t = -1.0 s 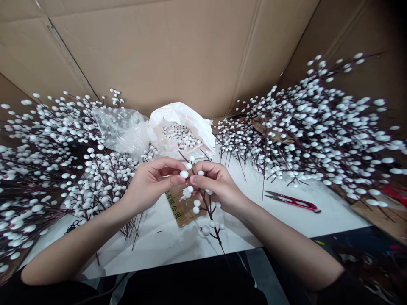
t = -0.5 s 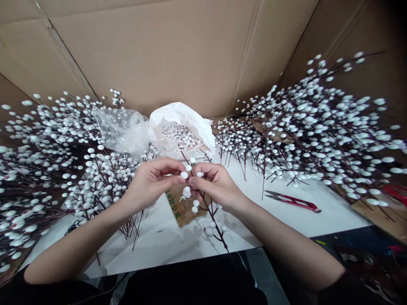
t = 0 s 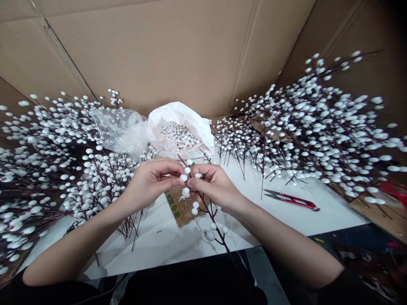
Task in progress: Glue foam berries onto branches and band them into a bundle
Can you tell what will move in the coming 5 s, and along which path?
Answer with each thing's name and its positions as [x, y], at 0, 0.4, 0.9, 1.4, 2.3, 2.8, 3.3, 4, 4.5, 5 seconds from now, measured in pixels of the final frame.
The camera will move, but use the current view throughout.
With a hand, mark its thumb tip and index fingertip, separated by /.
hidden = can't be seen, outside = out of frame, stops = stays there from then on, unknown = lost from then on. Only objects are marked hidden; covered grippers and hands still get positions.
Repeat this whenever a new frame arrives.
brown branch with white berries: [206, 206] [205, 204] [196, 209] [217, 206] [218, 209] [217, 208] [216, 209] stops
white foam berry: [184, 178] [184, 177] [192, 177] hidden hidden hidden hidden hidden hidden hidden
left hand: [184, 181]/[185, 177] [185, 181]/[186, 176] [189, 178]/[192, 169] [186, 146]/[183, 142] [194, 170]/[193, 162] [192, 175]/[196, 169] [192, 176]/[195, 172] stops
right hand: [185, 182]/[196, 186] [185, 181]/[195, 185] [197, 162]/[197, 166] [201, 160]/[200, 165] [200, 173]/[205, 181] [199, 176]/[206, 185] [197, 178]/[202, 186] [194, 174]/[197, 182] stops

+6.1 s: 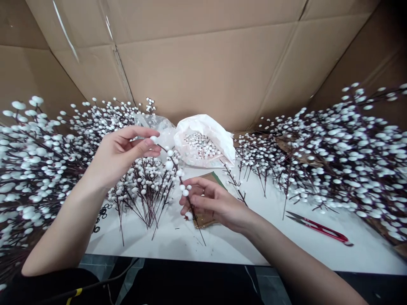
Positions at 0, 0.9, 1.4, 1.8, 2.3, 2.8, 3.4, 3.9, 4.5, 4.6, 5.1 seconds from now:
brown branch with white berries: [181, 185] [146, 193] hidden hidden hidden hidden hidden hidden hidden hidden hidden
brown branch with sparse white berries: [235, 184] [235, 184] [241, 191] [261, 190] [268, 182] [258, 178] [248, 116] [216, 125] [199, 141] [198, 141] [194, 143]
small cardboard glue applicator: hidden [213, 189] [213, 189] [213, 189] [217, 191] [217, 189] [212, 164] [207, 163] [211, 174] stops
left hand: [156, 140]/[158, 134] [137, 144]/[139, 144] [177, 164]/[177, 167] [212, 177]/[210, 180] [219, 189]/[220, 189] [221, 192]/[220, 189] [213, 158]/[209, 157] [208, 157]/[208, 154] [214, 167]/[211, 164] stops
right hand: [190, 196]/[184, 185] [155, 210]/[160, 184] [256, 208]/[257, 212] [271, 208]/[270, 212] [276, 208]/[273, 211] [273, 207]/[268, 211] [250, 166]/[248, 168] [230, 162]/[227, 168] [224, 171]/[225, 179] stops

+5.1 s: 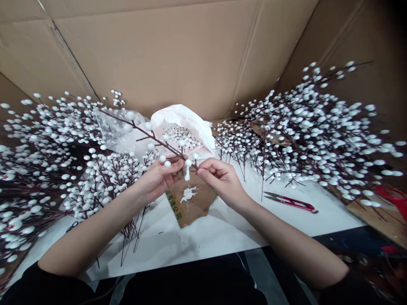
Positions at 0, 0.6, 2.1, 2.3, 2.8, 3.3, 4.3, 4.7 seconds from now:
brown branch with sparse white berries: [156, 140] [168, 138] [175, 145] [174, 146] [173, 149] [173, 150] [190, 134] [193, 131]
small cardboard glue applicator: [186, 170] [184, 167] [174, 159] [174, 159] [174, 160] [174, 159] [166, 152] [163, 150]
left hand: [187, 163]/[184, 161] [186, 163]/[184, 159] [171, 152]/[170, 151] [171, 153]/[171, 150] [172, 155]/[170, 152] [172, 154]/[170, 152] [163, 146]/[167, 144] [160, 144]/[165, 142]
right hand: [197, 169]/[200, 177] [201, 166]/[204, 172] [213, 156]/[211, 160] [214, 157]/[212, 159] [214, 157]/[211, 159] [215, 157]/[212, 158] [226, 146]/[223, 150] [225, 145]/[224, 147]

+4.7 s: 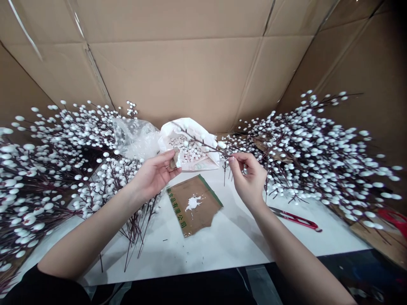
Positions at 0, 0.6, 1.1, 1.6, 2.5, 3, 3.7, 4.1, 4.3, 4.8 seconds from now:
brown branch with sparse white berries: [202, 143] [199, 150] [202, 131] [202, 151] [197, 156] [200, 152] [209, 156] stops
small cardboard glue applicator: [176, 158] [183, 166] [182, 165] [180, 163] [179, 165] [179, 163] [173, 157] stops
left hand: [173, 153]/[178, 151] [182, 160]/[186, 157] [181, 160]/[185, 156] [178, 158]/[182, 153] [178, 158]/[180, 155] [177, 157]/[181, 153] [170, 151]/[177, 148] stops
right hand: [232, 158]/[230, 159] [235, 160]/[229, 157] [228, 162]/[220, 157] [228, 163]/[227, 174] [225, 167]/[225, 177] [227, 166]/[227, 177] [239, 163]/[241, 173] stops

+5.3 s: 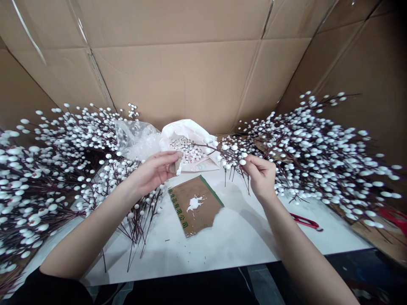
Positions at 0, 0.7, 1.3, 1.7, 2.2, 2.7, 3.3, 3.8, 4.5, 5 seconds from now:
brown branch with sparse white berries: [219, 151] [216, 139] [219, 136] [225, 133] [228, 127] [227, 135] [210, 137] [204, 141] [204, 139] [195, 146]
small cardboard glue applicator: [178, 164] [190, 197] stops
left hand: [180, 157]/[182, 155] [198, 196]/[195, 187] [195, 169]/[193, 170] [193, 163]/[190, 159] [196, 157]/[199, 155] [205, 171]/[201, 163] [206, 178]/[201, 172] [205, 176]/[201, 173] [205, 172]/[203, 169] [206, 175]/[203, 172]
right hand: [242, 161]/[244, 172] [231, 159]/[232, 165] [229, 158]/[230, 165] [230, 159]/[231, 166] [234, 159]/[231, 167] [222, 170]/[214, 174] [213, 176]/[209, 186] [210, 176]/[205, 187] [216, 174]/[216, 184] [211, 178]/[210, 186]

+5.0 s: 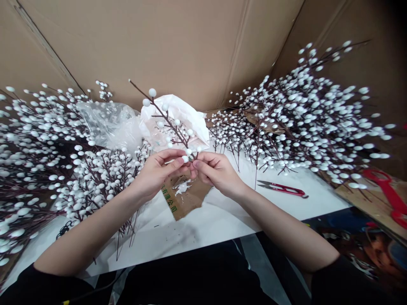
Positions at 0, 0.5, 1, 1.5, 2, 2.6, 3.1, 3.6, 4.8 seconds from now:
brown branch with sparse white berries: [170, 125] [168, 131] [167, 132] [167, 130] [167, 134] [166, 132] [185, 158] [200, 172] [208, 143]
left hand: [186, 158]/[185, 155] [188, 161]/[183, 157] [189, 162]/[183, 159] [187, 162]/[183, 158] [188, 163]/[182, 159] [188, 161]/[183, 157] [185, 163]/[187, 169] [197, 176]/[203, 180] [183, 134]/[183, 132]
right hand: [192, 161]/[193, 170] [190, 162]/[193, 173] [187, 164]/[191, 174] [188, 164]/[192, 174] [187, 165]/[190, 175] [186, 165]/[188, 175] [194, 157]/[185, 151] [199, 166]/[198, 166] [205, 150]/[204, 151]

